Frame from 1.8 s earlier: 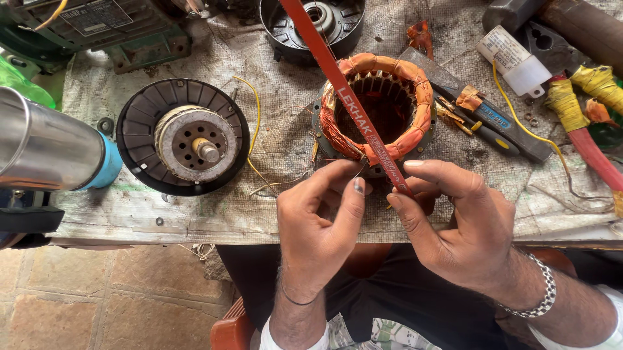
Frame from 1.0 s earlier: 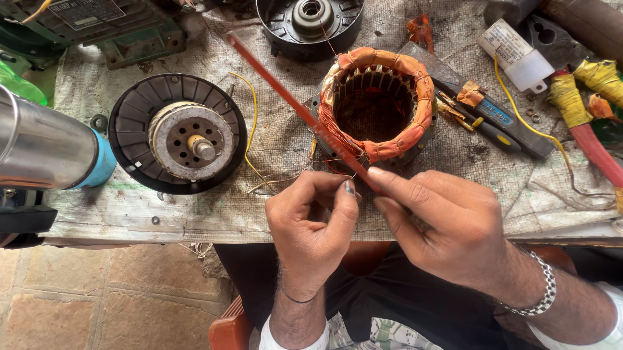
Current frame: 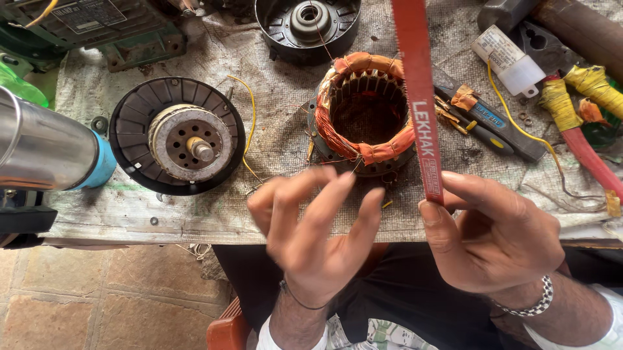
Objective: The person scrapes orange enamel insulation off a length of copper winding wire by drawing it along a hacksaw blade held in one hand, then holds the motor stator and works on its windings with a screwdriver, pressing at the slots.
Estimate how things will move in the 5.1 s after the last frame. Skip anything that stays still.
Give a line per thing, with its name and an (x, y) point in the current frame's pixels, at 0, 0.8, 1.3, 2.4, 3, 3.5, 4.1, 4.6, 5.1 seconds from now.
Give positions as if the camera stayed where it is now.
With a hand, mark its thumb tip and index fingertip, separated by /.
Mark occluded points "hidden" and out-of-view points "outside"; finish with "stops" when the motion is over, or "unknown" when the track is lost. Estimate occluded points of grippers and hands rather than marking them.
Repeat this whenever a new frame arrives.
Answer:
red hacksaw blade: (421, 102) (450, 99) (495, 88) (481, 94) stops
motor stator with copper windings: (368, 111) (368, 111) (368, 111) (368, 111) (399, 128) (402, 130) (395, 116) (400, 133) (402, 138)
left hand: (374, 193)/(346, 179) (347, 174)/(345, 165) (337, 186)/(330, 174) (335, 91)/(316, 96) (367, 229)/(313, 189) (405, 220)/(336, 147) (389, 190)/(326, 130) (392, 203)/(331, 158) (392, 193)/(331, 155)
right hand: (427, 191)/(456, 163) (443, 190)/(471, 159) (463, 183)/(496, 147) (410, 171)/(402, 118) (424, 184)/(421, 166) (423, 183)/(418, 176) (414, 179)/(408, 153) (416, 213)/(405, 183) (421, 214)/(406, 194)

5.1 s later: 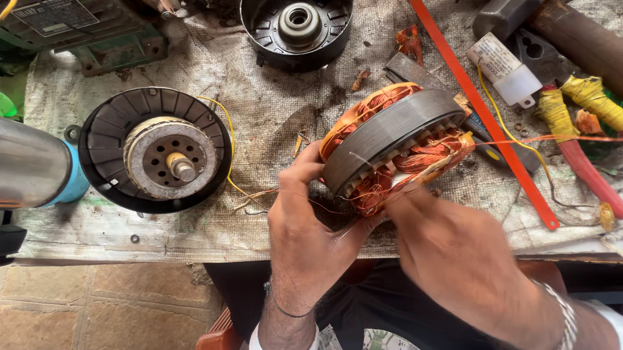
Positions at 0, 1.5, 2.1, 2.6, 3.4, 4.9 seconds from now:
motor stator with copper windings: (395, 146) (383, 135) (382, 134) (383, 134) (388, 134) (392, 131)
grey and yellow screwdriver: hidden (496, 153) (498, 136) (488, 249) (444, 233) (468, 235)
left hand: (385, 202)/(323, 164) (390, 204)/(307, 119) (388, 203)/(306, 119) (389, 199)/(306, 118) (392, 200)/(310, 115) (391, 202)/(309, 112)
right hand: (414, 222)/(400, 201) (477, 164)/(491, 144) (497, 162)/(521, 154) (491, 266)/(487, 233) (413, 216)/(406, 181) (410, 205)/(404, 178)

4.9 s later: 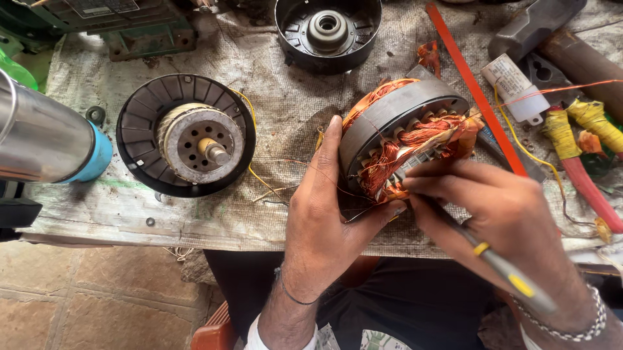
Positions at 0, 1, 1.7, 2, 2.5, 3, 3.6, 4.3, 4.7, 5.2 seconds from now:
grey and yellow screwdriver: (473, 242) (490, 259) (460, 239) (464, 236) (476, 259) (472, 256) (467, 252) (468, 256) (478, 256) (477, 250)
left hand: (400, 207)/(330, 114) (403, 215)/(338, 123) (391, 207)/(337, 115) (394, 207)/(339, 114) (396, 211)/(339, 113) (393, 212)/(340, 117) (394, 210)/(343, 116) (390, 207)/(334, 109) (395, 213)/(341, 116) (399, 209)/(343, 115)
right hand: (417, 211)/(414, 185) (422, 209)/(421, 188) (409, 200)/(405, 178) (408, 198)/(408, 177) (414, 204)/(414, 182) (412, 204)/(413, 184) (410, 202)/(412, 183) (411, 203)/(411, 185) (412, 199)/(417, 183) (413, 199)/(419, 184)

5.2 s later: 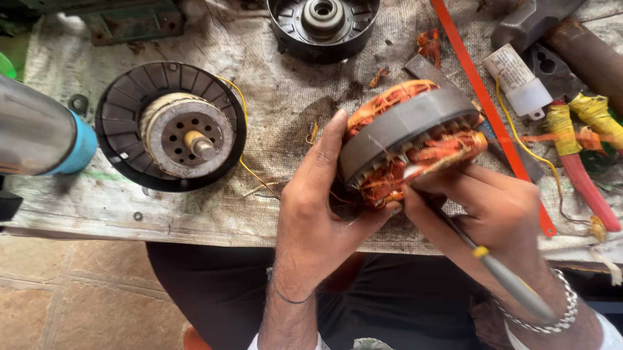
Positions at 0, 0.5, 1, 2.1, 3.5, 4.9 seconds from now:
grey and yellow screwdriver: (474, 246) (467, 249) (468, 252) (472, 251) (467, 254) (475, 231)
right hand: (410, 193)/(417, 177) (409, 197)/(407, 176) (423, 212)/(422, 190) (419, 211)/(417, 189) (414, 209)/(413, 190) (416, 193)/(420, 176)

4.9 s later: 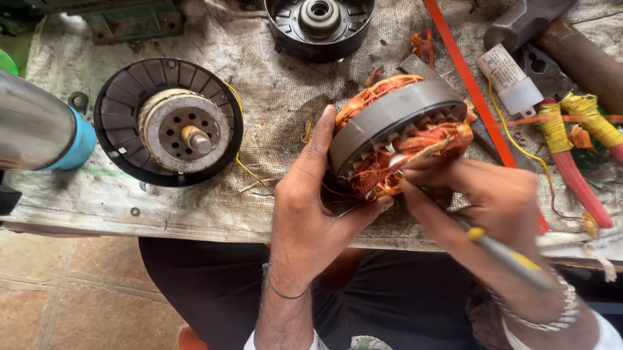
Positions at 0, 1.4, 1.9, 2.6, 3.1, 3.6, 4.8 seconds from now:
grey and yellow screwdriver: (469, 228) (447, 256) (433, 247) (430, 254) (435, 253) (440, 247) (459, 244)
right hand: (412, 192)/(415, 175) (400, 213)/(396, 192) (398, 214)/(393, 191) (397, 221)/(393, 192) (404, 218)/(396, 190) (407, 214)/(398, 188) (404, 210)/(399, 189)

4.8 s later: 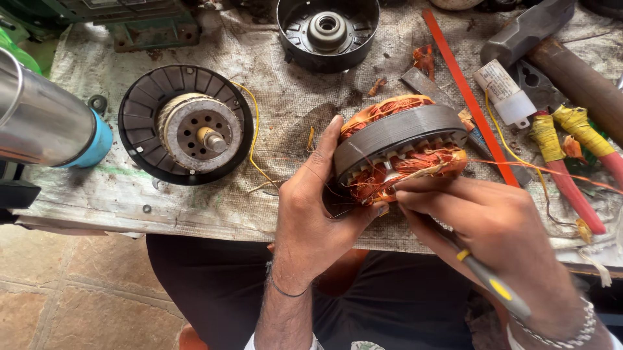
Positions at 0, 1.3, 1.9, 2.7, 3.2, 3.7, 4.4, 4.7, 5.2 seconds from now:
motor stator with copper windings: (401, 148) (392, 144) (394, 145) (387, 144) stops
grey and yellow screwdriver: (458, 250) (431, 256) (428, 259) (427, 259) (419, 245) (422, 244) (428, 249) stops
left hand: (388, 204)/(339, 113) (385, 202)/(329, 110) (383, 200)/(332, 111) (374, 204)/(329, 112) (373, 201)/(329, 112) (374, 199)/(329, 109) (374, 196)/(324, 108) (373, 199)/(330, 112) (374, 201)/(330, 111)
right hand: (405, 216)/(400, 195) (397, 221)/(391, 200) (398, 224)/(393, 199) (390, 219)/(384, 198) (387, 219)/(382, 198) (388, 214)/(380, 195) (387, 214)/(383, 196) (384, 211)/(381, 194) (388, 220)/(384, 202)

